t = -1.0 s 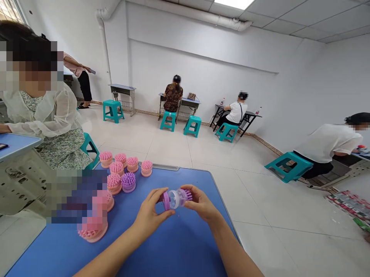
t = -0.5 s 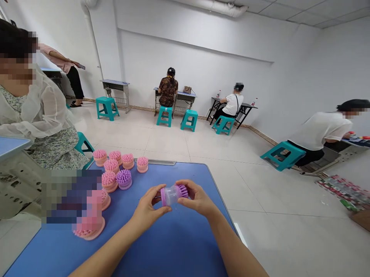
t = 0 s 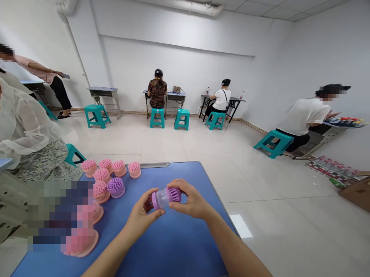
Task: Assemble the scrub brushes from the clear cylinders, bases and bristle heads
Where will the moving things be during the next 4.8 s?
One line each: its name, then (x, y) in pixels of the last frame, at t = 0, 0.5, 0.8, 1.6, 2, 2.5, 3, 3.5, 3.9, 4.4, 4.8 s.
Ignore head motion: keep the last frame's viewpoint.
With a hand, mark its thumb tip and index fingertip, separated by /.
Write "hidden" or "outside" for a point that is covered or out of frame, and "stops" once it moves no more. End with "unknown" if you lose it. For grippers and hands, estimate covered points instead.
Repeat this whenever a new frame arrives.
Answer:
left hand: (164, 210)/(159, 190) (164, 210)/(158, 190) (164, 212)/(159, 190) (161, 210)/(159, 192) (160, 205)/(161, 199) (158, 210)/(159, 192) (159, 212)/(160, 192) (160, 208)/(159, 192) (158, 211)/(159, 192) (162, 213)/(161, 198) (160, 210)/(159, 193)
right hand: (170, 205)/(165, 188) (170, 206)/(166, 189) (168, 207)/(164, 191) (164, 205)/(162, 192) (163, 210)/(161, 192) (163, 194)/(164, 198) (162, 205)/(163, 195) (161, 201)/(162, 187) (161, 195)/(163, 194) (160, 201)/(162, 194) (160, 199)/(163, 189)

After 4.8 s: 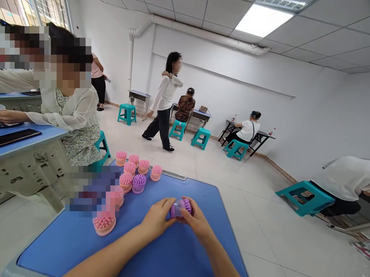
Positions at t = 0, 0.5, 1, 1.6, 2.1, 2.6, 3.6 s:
purple scrub brush with clear cylinder: (180, 208) (181, 208) (177, 204) (171, 195) (172, 178) (169, 180) (171, 182)
left hand: (174, 219)/(177, 202) (173, 219)/(178, 201) (176, 213)/(174, 205) (168, 205)/(167, 191) (164, 198)/(166, 192) (168, 203)/(172, 205) (168, 207)/(173, 205)
right hand: (181, 208)/(181, 199) (181, 209)/(181, 202) (178, 206)/(180, 196) (168, 195)/(172, 190) (167, 182)/(176, 172) (165, 182)/(172, 173) (166, 184)/(175, 176)

